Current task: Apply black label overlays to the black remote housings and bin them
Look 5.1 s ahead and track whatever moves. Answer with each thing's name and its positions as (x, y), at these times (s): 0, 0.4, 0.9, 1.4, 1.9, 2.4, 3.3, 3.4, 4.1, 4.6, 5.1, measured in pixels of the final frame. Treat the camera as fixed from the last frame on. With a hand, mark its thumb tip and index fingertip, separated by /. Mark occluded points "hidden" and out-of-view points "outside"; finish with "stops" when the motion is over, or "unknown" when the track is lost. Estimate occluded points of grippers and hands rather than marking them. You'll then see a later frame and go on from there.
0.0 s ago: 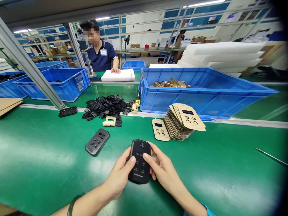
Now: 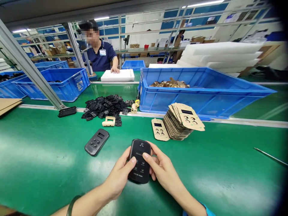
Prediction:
black remote housing: (140, 161) (139, 160) (178, 164) (197, 162) stops
black label overlay: (140, 161) (139, 159) (178, 163) (197, 161) stops
black remote housing: (97, 142) (97, 142) (97, 142) (97, 142) (97, 142) (97, 142) (111, 138) (119, 143) (134, 163) (141, 163) (141, 163)
black label overlay: (160, 129) (160, 129) (160, 129) (158, 127) (146, 157) (165, 143) (171, 149) (169, 153) (146, 160) (142, 162) (142, 162)
tan label backing paper: hidden hidden hidden hidden hidden (146, 152) (132, 116) stops
left hand: (137, 157)/(139, 146) (152, 174)/(140, 146) (143, 162)/(134, 141) (137, 153)/(133, 141) (136, 149)/(132, 153) (135, 148)/(131, 154) (114, 145)/(108, 127) (127, 153)/(120, 130) (134, 152)/(140, 147) (136, 153)/(139, 147) (140, 160)/(140, 146)
right hand: (143, 152)/(142, 143) (143, 152)/(142, 144) (176, 151)/(170, 146) (162, 135)/(155, 132) (142, 162)/(141, 142) (168, 147)/(161, 131) (188, 144)/(168, 133) (185, 146)/(166, 134) (151, 150)/(148, 138) (146, 154)/(143, 142) (145, 153)/(144, 140)

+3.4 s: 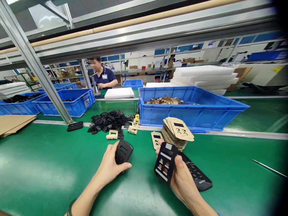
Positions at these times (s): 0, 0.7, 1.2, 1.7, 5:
black remote housing: (122, 154) (136, 173) (142, 173) (143, 173) (193, 169)
black label overlay: (166, 162) (146, 170) (143, 172) (143, 172) (194, 168)
left hand: (129, 163)/(123, 142) (135, 161)/(141, 157) (137, 162)/(140, 157) (141, 167)/(141, 156) unknown
right hand: (176, 153)/(162, 144) (149, 158)/(147, 149) (146, 163)/(143, 153) (146, 163)/(145, 152) (148, 146)/(149, 138)

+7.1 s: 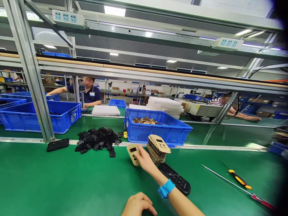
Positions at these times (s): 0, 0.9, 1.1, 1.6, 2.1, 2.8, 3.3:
tall stack of tan-backed labels: (158, 148) (158, 148) (158, 149) (158, 148) (145, 150) (143, 149) (146, 156)
left hand: outside/(157, 214) outside (150, 196)/(150, 186) (153, 137)/(160, 140) (137, 132)/(146, 137) (146, 142)/(144, 138) (139, 183)/(119, 153)
right hand: (134, 153)/(131, 148) (161, 133)/(160, 133) (168, 135)/(159, 144) (157, 139)/(152, 145) (147, 133)/(139, 139) (145, 143)/(139, 139) (134, 181)/(137, 157)

